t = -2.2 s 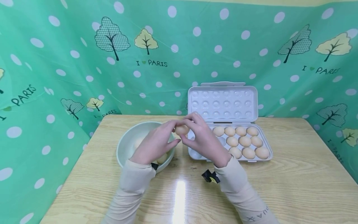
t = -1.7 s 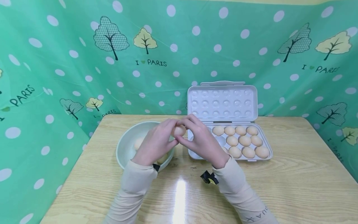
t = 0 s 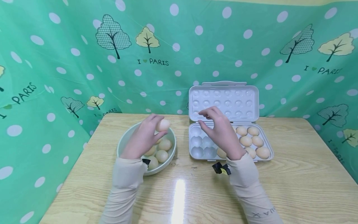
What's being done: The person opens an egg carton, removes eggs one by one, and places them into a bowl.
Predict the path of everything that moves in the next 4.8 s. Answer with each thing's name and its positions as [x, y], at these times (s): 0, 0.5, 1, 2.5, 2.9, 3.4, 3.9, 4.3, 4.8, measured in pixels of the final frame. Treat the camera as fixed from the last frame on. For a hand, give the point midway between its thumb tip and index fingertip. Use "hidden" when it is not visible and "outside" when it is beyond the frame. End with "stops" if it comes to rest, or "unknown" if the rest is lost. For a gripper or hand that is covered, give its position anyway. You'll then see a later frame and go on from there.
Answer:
light brown egg: [163, 126] [157, 128] [152, 130] [148, 135] [148, 137] [148, 138] [147, 140] stops
left hand: [164, 125] [157, 128] [151, 132] [147, 135] stops
right hand: [197, 119] [200, 119] [206, 118] [213, 128] [213, 130] [214, 131] [214, 130] [214, 127] [213, 125]

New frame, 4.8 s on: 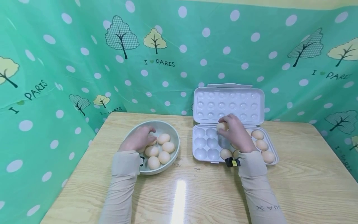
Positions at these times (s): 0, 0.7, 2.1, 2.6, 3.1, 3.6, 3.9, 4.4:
light brown egg: [222, 127] [217, 121] [201, 125] [192, 131] [189, 132] [187, 133] [184, 130] [176, 126]
left hand: [153, 135] [157, 129] [182, 126] [189, 132] [187, 134] [188, 134] [184, 132] [177, 127]
right hand: [218, 127] [214, 121] [198, 126] [188, 132] [185, 133] [184, 133] [186, 131] [193, 128]

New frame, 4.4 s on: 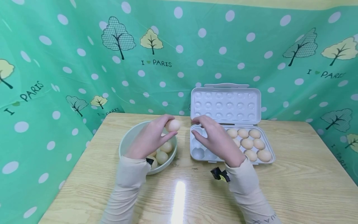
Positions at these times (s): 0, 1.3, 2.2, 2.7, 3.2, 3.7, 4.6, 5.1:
light brown egg: [173, 126] [154, 127] [155, 133] [155, 135] [155, 137] [154, 138] stops
left hand: [174, 127] [155, 128] [156, 134] [156, 135] [154, 137] stops
right hand: [190, 128] [223, 122] [224, 128] [225, 129] stops

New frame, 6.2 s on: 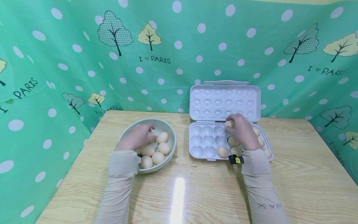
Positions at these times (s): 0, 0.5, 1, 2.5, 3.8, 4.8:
light brown egg: [230, 125] [228, 123] [224, 122] [206, 126] [190, 130] [186, 132]
left hand: [153, 133] [155, 129] [159, 126] [171, 125] [184, 133] [185, 134]
right hand: [226, 125] [225, 122] [222, 121] [202, 127] [186, 131] [181, 131]

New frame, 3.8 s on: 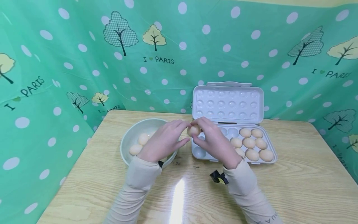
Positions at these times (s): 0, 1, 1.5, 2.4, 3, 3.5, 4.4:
light brown egg: [194, 131] [189, 133] [188, 132] [178, 127] [171, 125] [165, 125] [162, 129]
left hand: [188, 133] [189, 134] [187, 133] [178, 128] [170, 126] [165, 126] [161, 130]
right hand: [190, 132] [185, 131] [184, 129] [193, 128] [199, 129] [205, 128] [213, 130]

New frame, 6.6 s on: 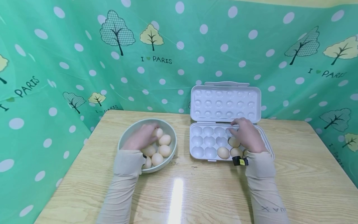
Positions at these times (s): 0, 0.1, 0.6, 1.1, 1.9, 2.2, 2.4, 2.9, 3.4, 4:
light brown egg: [243, 132] [243, 132] [243, 132] [242, 131] [242, 131] [242, 130] [243, 128] [238, 125] [226, 124] [217, 121]
left hand: [157, 135] [157, 135] [157, 135] [156, 132] [157, 134] [157, 133] [158, 131] [160, 127] stops
right hand: [229, 128] [230, 128] [238, 125] [238, 130] [239, 130] [242, 127] [243, 126] [236, 122] [226, 122] [217, 120]

